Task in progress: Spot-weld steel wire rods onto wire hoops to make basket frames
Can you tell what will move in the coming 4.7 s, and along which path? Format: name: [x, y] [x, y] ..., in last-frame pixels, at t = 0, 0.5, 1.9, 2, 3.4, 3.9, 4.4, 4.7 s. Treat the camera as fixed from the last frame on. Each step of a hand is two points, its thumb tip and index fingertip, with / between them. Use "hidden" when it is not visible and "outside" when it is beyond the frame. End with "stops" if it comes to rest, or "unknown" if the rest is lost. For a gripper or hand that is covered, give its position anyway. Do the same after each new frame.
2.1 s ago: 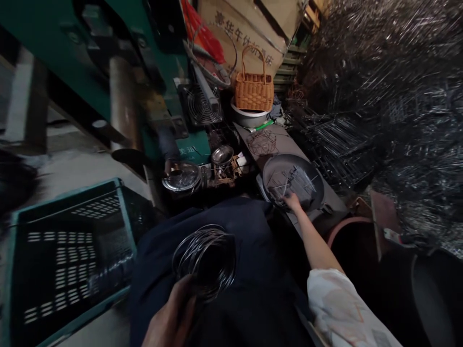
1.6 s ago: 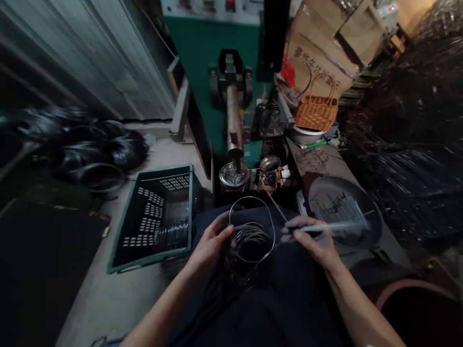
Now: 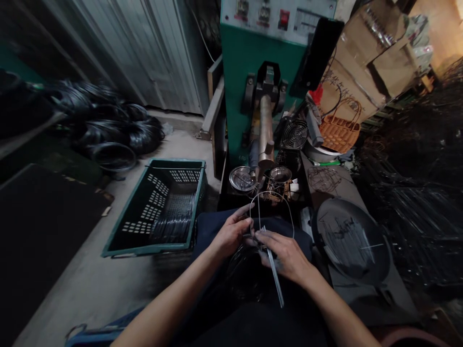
steel wire hoop: [272, 221] [272, 214] [263, 168] [262, 166] [249, 208] [247, 218] stops
bunch of short steel rods: [273, 269] [276, 262] [278, 206] [281, 207] [295, 219] [277, 261] [279, 259] [281, 257]
right hand: [265, 254]/[254, 237] [268, 248]/[256, 232] [265, 187]/[265, 189] [266, 187]/[264, 189] [284, 222]/[291, 222] [262, 248]/[254, 232] [262, 243]/[254, 230] [263, 242]/[254, 228]

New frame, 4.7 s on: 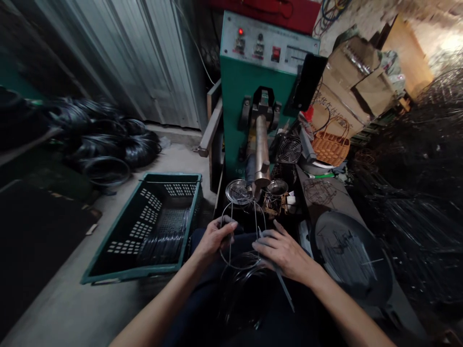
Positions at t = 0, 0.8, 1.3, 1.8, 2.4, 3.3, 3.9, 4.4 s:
steel wire hoop: [242, 234] [245, 230] [242, 183] [236, 181] hidden hidden hidden hidden
steel wire hoop: hidden hidden hidden hidden hidden hidden [266, 250] [269, 238]
bunch of short steel rods: [281, 279] [283, 271] [282, 184] [285, 188] [315, 233] [308, 265] [274, 305] [271, 288]
left hand: [238, 223]/[232, 229] [239, 217]/[233, 222] [238, 176]/[233, 179] [232, 176]/[227, 181] [225, 206]/[218, 203] [228, 328]/[232, 327] [251, 247]/[249, 228] [253, 236]/[252, 222]
right hand: [261, 262]/[252, 247] [261, 255]/[253, 241] [261, 182]/[264, 190] [263, 186]/[266, 189] [308, 245]/[307, 240] [301, 261]/[299, 262] [255, 293]/[247, 267] [261, 278]/[250, 256]

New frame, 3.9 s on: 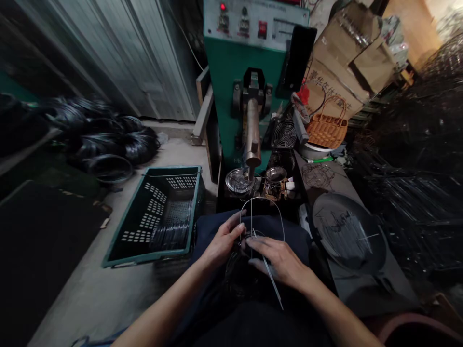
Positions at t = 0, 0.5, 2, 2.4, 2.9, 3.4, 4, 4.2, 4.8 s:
steel wire hoop: [262, 227] [265, 218] [254, 172] [253, 166] [245, 194] [239, 217] [241, 221] [240, 217] [241, 212]
bunch of short steel rods: [269, 272] [267, 260] [270, 206] [270, 200] [272, 237] [281, 239] [273, 255] [274, 250] [275, 240]
left hand: [247, 225]/[246, 211] [249, 216]/[249, 205] [243, 168]/[243, 164] [243, 163]/[241, 159] [239, 185]/[238, 190] [233, 206]/[234, 213] [236, 210]/[236, 217] [235, 207]/[236, 214] [236, 201]/[237, 207]
right hand: [253, 264]/[245, 242] [258, 252]/[247, 234] [259, 192]/[257, 190] [259, 184]/[257, 185] [267, 212]/[257, 208] [267, 242]/[266, 234] [257, 248]/[249, 228] [257, 242]/[248, 226] [257, 236]/[250, 218]

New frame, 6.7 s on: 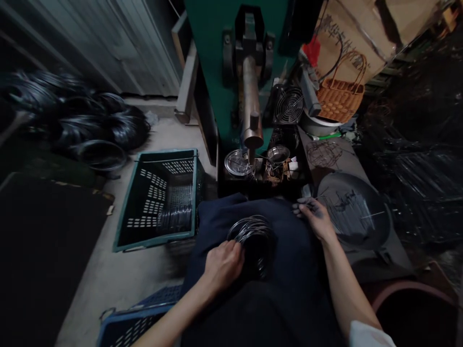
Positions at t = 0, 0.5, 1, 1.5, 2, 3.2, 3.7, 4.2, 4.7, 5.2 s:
steel wire hoop: hidden hidden hidden hidden hidden [268, 211] [269, 200] [270, 193] [268, 191] [255, 152]
bunch of short steel rods: [309, 205] [306, 206] [259, 218] [262, 215] [274, 217] [255, 207] [256, 198] [257, 193] [256, 190] hidden
left hand: [243, 249]/[238, 254] [232, 256]/[228, 265] [237, 247]/[228, 254] [225, 265]/[225, 263] [220, 277]/[221, 274] [252, 215]/[249, 199] [252, 206]/[249, 190] [252, 200]/[250, 185] [251, 195]/[249, 180] [244, 153]/[240, 144]
right hand: [301, 206]/[300, 203] [304, 213]/[305, 206] [269, 234]/[268, 229] [263, 232]/[262, 225] [276, 234]/[273, 225] [261, 241]/[252, 217] [264, 230]/[253, 207] [266, 226]/[254, 204] [263, 220]/[253, 199] [260, 173]/[261, 170]

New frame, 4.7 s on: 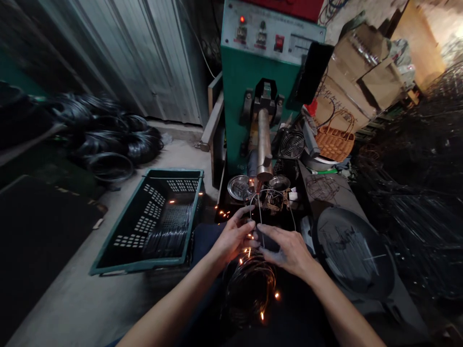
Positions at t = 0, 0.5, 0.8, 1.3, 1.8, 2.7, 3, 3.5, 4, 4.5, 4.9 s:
steel wire hoop: [272, 220] [262, 181] [259, 179] [256, 206] [247, 215] [264, 236] [248, 237] [246, 233] [248, 228] [247, 223] [245, 191]
bunch of short steel rods: hidden hidden hidden hidden hidden [321, 229] [283, 291] [284, 282] [287, 273] [288, 270] [279, 221]
left hand: [256, 222]/[254, 207] [251, 181]/[248, 173] [250, 177]/[247, 169] [248, 197]/[246, 200] [246, 211]/[239, 212] [263, 226]/[250, 231] [244, 225]/[236, 230] [241, 222]/[235, 227] [242, 217]/[236, 221] [241, 213]/[235, 217] [241, 187]/[234, 189]
right hand: [265, 250]/[257, 227] [264, 201]/[266, 199] [263, 197]/[266, 197] [287, 223]/[287, 216] [325, 257]/[327, 255] [313, 235]/[312, 236] [265, 276]/[261, 249] [263, 265]/[256, 247] [264, 257]/[258, 241] [263, 252]/[257, 236] [264, 211]/[263, 198]

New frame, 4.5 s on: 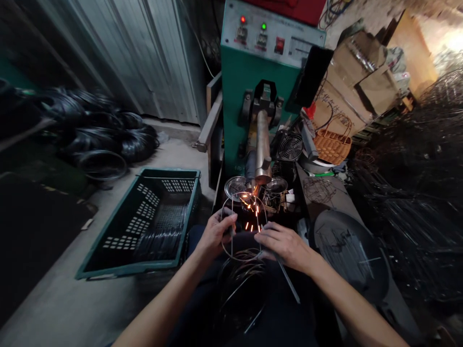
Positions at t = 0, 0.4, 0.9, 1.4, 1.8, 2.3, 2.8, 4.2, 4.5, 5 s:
steel wire hoop: [244, 226] [242, 193] [239, 179] [221, 195] hidden hidden hidden hidden hidden hidden
steel wire hoop: hidden hidden hidden hidden hidden hidden [264, 245] [270, 226] [270, 223] [259, 184]
bunch of short steel rods: [286, 275] [277, 224] [282, 179] [301, 214] [304, 229] [306, 239] [279, 315] [275, 281] [276, 277] [280, 230]
left hand: [238, 215]/[233, 220] [238, 189]/[232, 191] [236, 171]/[230, 174] [220, 188]/[215, 191] [221, 215]/[217, 212] [227, 314]/[224, 322] [250, 252]/[245, 233] [254, 235]/[250, 221] [254, 233]/[250, 218] [251, 191]/[246, 184]
right hand: [261, 256]/[255, 240] [262, 214]/[261, 200] [259, 181]/[264, 187] [283, 221]/[282, 216] [297, 241]/[296, 235] [298, 247]/[303, 247] [264, 301]/[259, 268] [265, 264]/[252, 244] [263, 259]/[251, 240] [263, 209]/[263, 208]

